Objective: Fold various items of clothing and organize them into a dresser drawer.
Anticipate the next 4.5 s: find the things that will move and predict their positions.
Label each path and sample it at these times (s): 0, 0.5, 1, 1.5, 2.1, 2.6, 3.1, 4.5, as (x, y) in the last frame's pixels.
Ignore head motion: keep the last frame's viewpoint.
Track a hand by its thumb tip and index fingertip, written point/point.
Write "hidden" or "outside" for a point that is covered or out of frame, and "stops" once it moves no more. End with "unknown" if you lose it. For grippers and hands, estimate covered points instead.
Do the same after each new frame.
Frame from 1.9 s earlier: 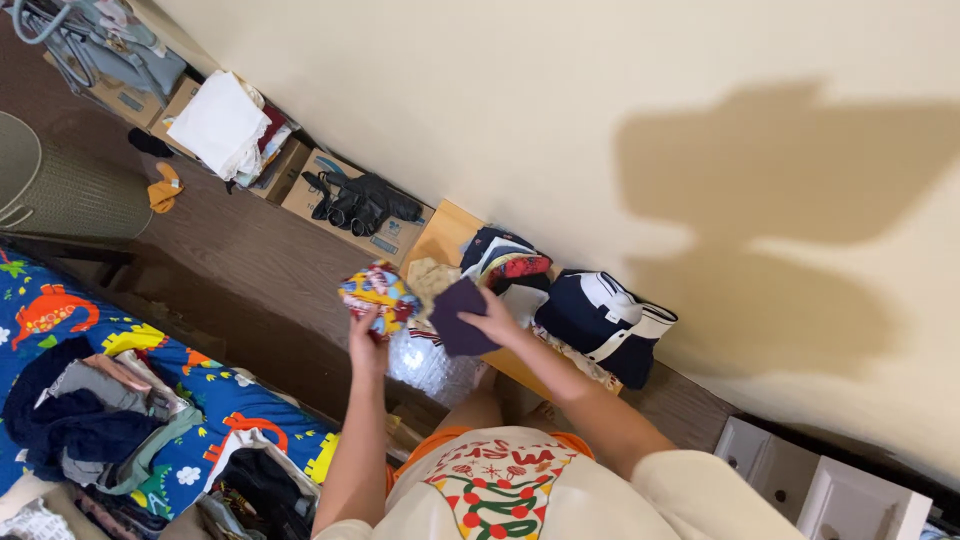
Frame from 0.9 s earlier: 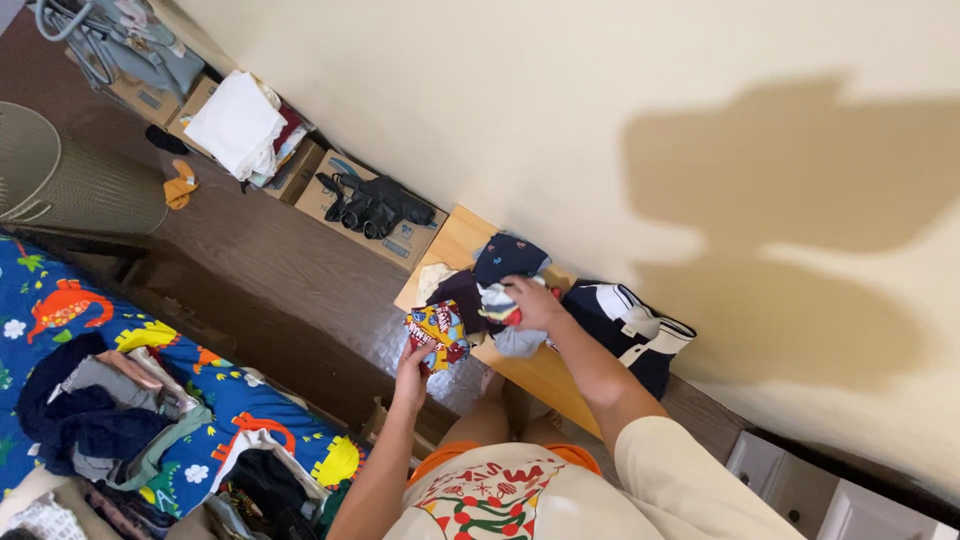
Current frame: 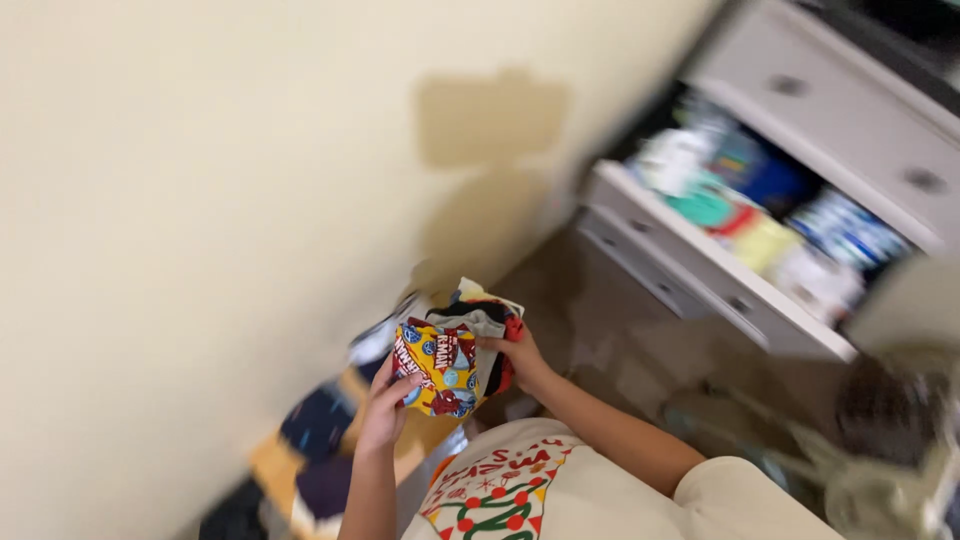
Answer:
yellow Spider-Man garment: (437, 369) (661, 352) (787, 295) (775, 240) hidden hidden hidden hidden
stack of gray, black and red clothes: (483, 333) (725, 370) (875, 387) (888, 325) (866, 208) (820, 240) hidden (789, 178)
left hand: (417, 380)/(416, 343) (649, 349)/(645, 324) (775, 293)/(766, 273) (781, 227)/(782, 217) (837, 218)/(853, 200) (809, 238)/(813, 225) (800, 254)/(786, 249) (509, 331)/(503, 315)
right hand: (481, 343)/(482, 319) (697, 369)/(700, 351) (864, 388)/(873, 379) (880, 343)/(881, 344) (818, 233)/(826, 238) (793, 247)/(791, 241) (803, 267)/(799, 262) (530, 294)/(517, 289)

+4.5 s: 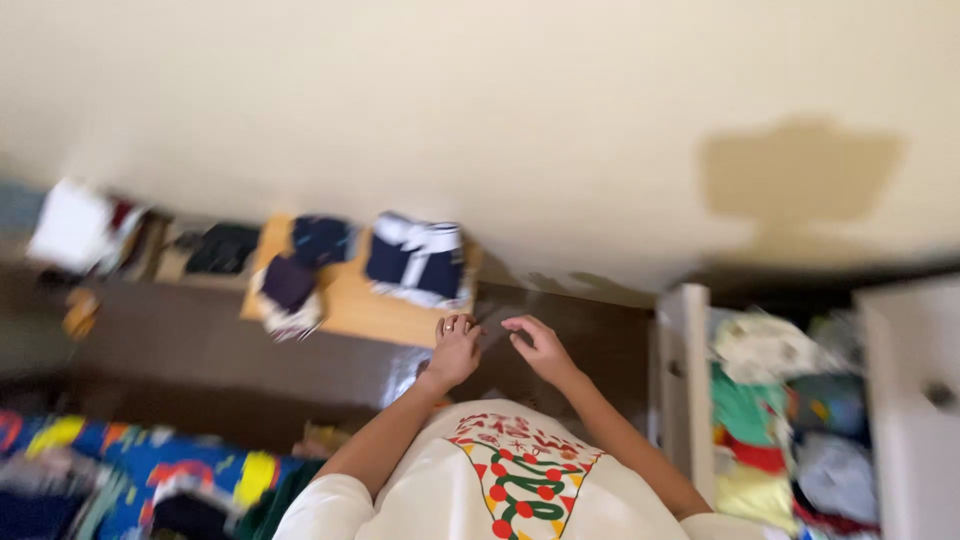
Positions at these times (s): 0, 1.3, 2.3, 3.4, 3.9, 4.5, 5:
folded dark purple garment: (286, 282) (270, 283) (317, 246) (287, 255) (284, 264) hidden hidden
navy garment with small colorful prints: (321, 239) (331, 255) (410, 251) (351, 250) (320, 281) (346, 286) hidden
folded light blue garment: hidden hidden hidden hidden (354, 271) (422, 255) (594, 329)
left hand: (476, 349)/(484, 332) (306, 319)/(300, 332) (348, 280)/(340, 266) (339, 271)/(337, 262) (318, 292)/(332, 280) (349, 273)/(322, 267) (572, 314)/(579, 298)
right hand: (512, 338)/(506, 325) (348, 253)/(385, 248) (457, 262)/(447, 254) (391, 252)/(382, 244) (375, 266)/(365, 274) (461, 252)/(441, 249) (623, 362)/(613, 340)

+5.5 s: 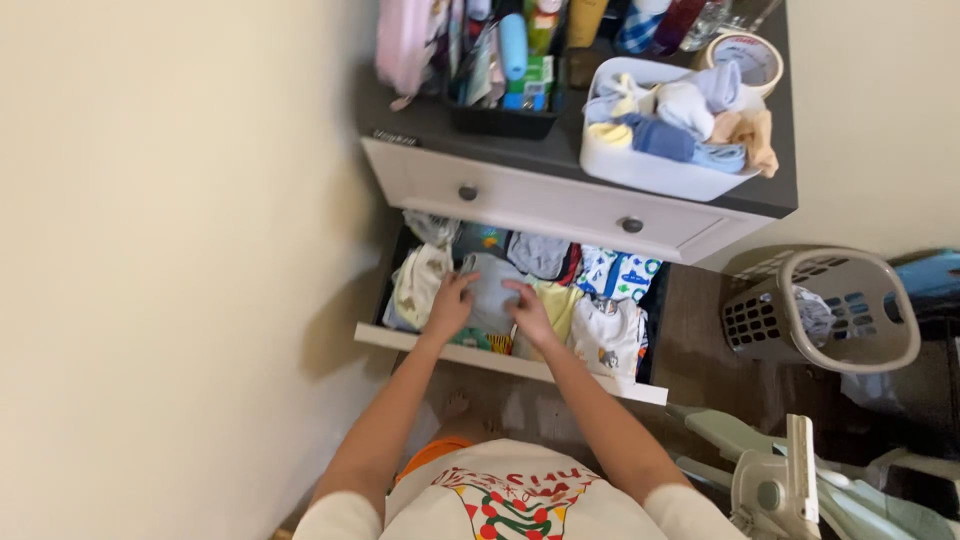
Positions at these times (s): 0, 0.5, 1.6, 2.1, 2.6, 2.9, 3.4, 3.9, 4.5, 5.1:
folded light blue garment: (490, 291) (482, 241) hidden hidden hidden hidden hidden hidden hidden hidden
upper white dresser drawer: (509, 364) (509, 364) (573, 206) (528, 130) stops
lower white dresser drawer: (285, 470) (285, 470) (285, 470) (285, 470) (508, 171) (510, 195) (511, 238) (378, 285) stops
white fire-truck print garment: hidden hidden hidden hidden hidden (585, 232) (585, 232) (596, 230) (612, 229) (470, 275)
left hand: (470, 291)/(477, 274) (448, 274)/(454, 252) (443, 216)/(453, 220) (445, 226)/(447, 219) (463, 235)/(455, 214) (463, 262)/(455, 242) (467, 290)/(468, 283) (539, 306)/(534, 311) (585, 281)/(595, 272) (513, 376)/(508, 373)
right hand: (502, 306)/(501, 282) (536, 347)/(523, 345) (641, 269)/(637, 247) (573, 243)/(567, 229) (544, 247)/(546, 225) (548, 278)/(549, 260) (548, 315)/(555, 302) (584, 258)/(594, 216) (592, 286)/(592, 276) (550, 375)/(547, 373)

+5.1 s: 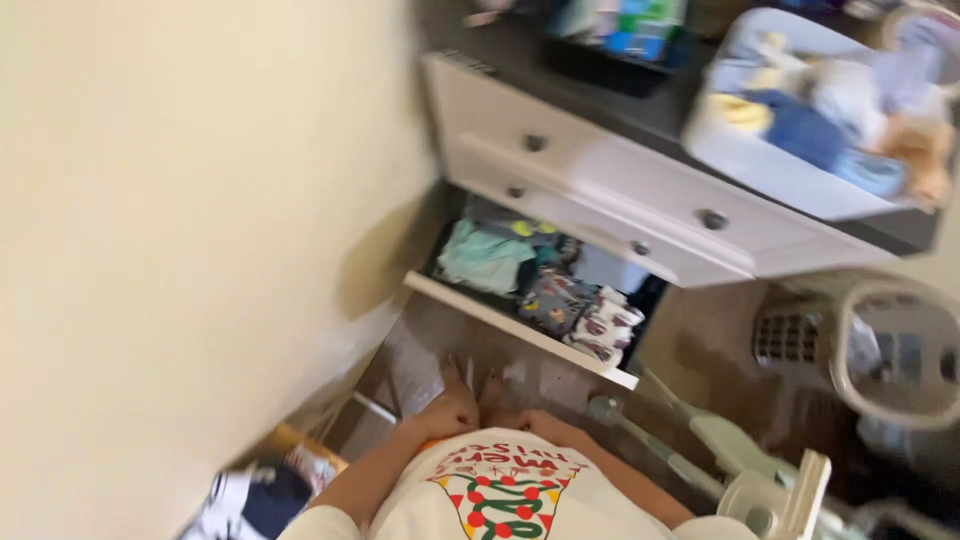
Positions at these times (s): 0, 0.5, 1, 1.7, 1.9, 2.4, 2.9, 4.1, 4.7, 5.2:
navy baby shirt with white collar: (247, 507) (247, 507) (247, 507) (224, 453) (212, 480) outside (191, 492) outside outside outside
gray and white wide-striped garment: hidden hidden hidden (133, 533) (133, 533) (133, 533) (175, 518) outside (155, 532) (155, 532)
stack of white and green printed clothes: hidden hidden outside outside outside outside outside (167, 495) (189, 425) (288, 319)
red and white striped garment: hidden hidden hidden hidden hidden hidden hidden (137, 473) (148, 458) (291, 319)
left hand: (473, 431)/(469, 424) (404, 496)/(395, 498) (286, 514)/(257, 505) (147, 527)/(136, 527) outside outside (182, 529)/outside outside (314, 412)/(231, 364) (337, 308)/(329, 273)
right hand: (514, 439)/(512, 433) (424, 435)/(422, 430) (288, 453)/(295, 446) (236, 437)/(239, 431) (233, 450)/(242, 446) (201, 472)/(205, 463) (204, 457)/(207, 464) (245, 441)/(249, 430) (306, 363)/(320, 330) (382, 272)/(396, 257)

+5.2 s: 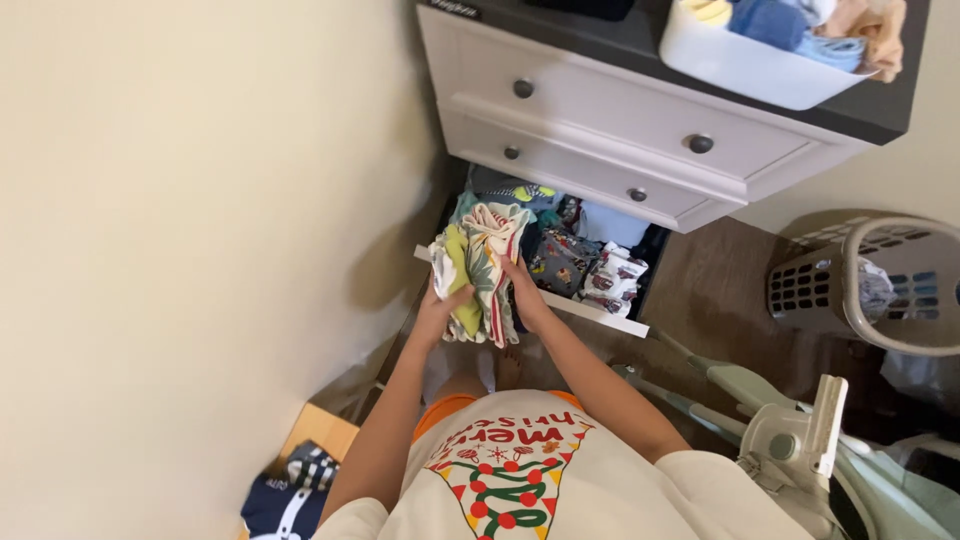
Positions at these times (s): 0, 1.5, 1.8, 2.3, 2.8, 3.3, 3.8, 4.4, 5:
upper white dresser drawer: (573, 174) (573, 174) (573, 174) (601, 212) (623, 293) (594, 350) (588, 329) (588, 326) (623, 246)
stack of white and green printed clothes: (465, 280) (470, 274) (467, 275) (490, 291) (530, 339) (577, 312) (639, 280) (639, 283) hidden
red and white striped garment: (502, 262) (545, 197) (543, 226) stops
left hand: (470, 289)/(456, 261) (450, 279)/(461, 275) (448, 276)/(461, 272) (469, 293)/(482, 286) (506, 342)/(519, 334) (556, 307)/(560, 306) (663, 301)/(647, 259) (476, 272)/(458, 267) (523, 214)/(505, 197)
right hand: (505, 259)/(509, 249) (530, 250)/(544, 233) (586, 234)/(588, 230) (683, 231)/(680, 229) (694, 322)/(692, 318) (670, 367)/(665, 360) (654, 363)/(648, 355) (670, 330)/(641, 306) (695, 244)/(664, 237)

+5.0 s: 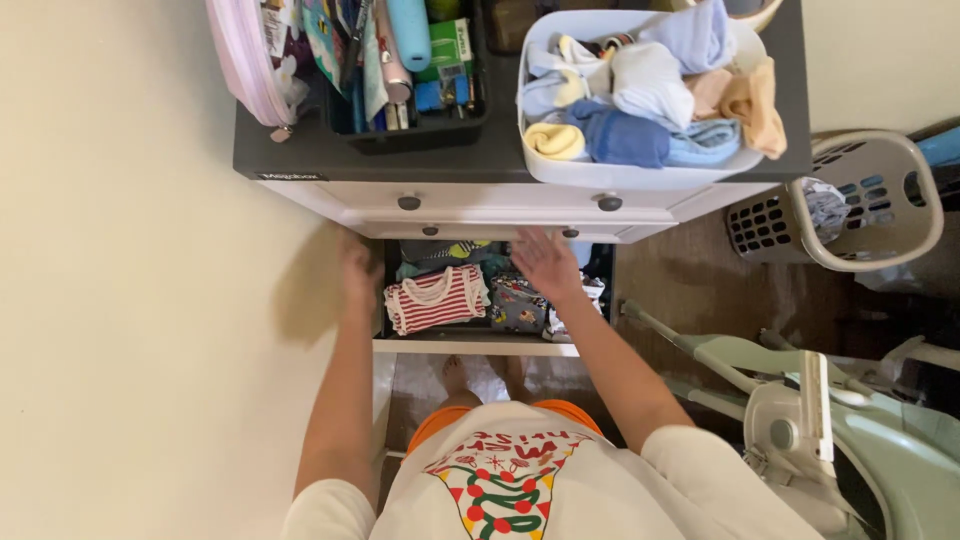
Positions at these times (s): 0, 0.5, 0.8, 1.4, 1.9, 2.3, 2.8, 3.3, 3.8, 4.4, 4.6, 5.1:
lower white dresser drawer: (487, 348) (485, 328) (483, 336) (484, 243) (456, 306) (456, 306) hidden hidden hidden hidden hidden hidden
red and white striped garment: (437, 300) (421, 276) (415, 275) hidden hidden hidden hidden hidden hidden hidden hidden hidden
left hand: (366, 243)/(343, 224) (448, 262)/(388, 262) (445, 258)/(382, 257) (398, 305)/(381, 288) (384, 477)/(385, 478) outside outside outside outside outside outside outside
right hand: (559, 230)/(529, 226) (510, 326)/(499, 334) (507, 323)/(495, 332) (506, 247)/(510, 242) (427, 376)/(420, 375) (365, 494)/(353, 497) outside outside outside outside outside outside

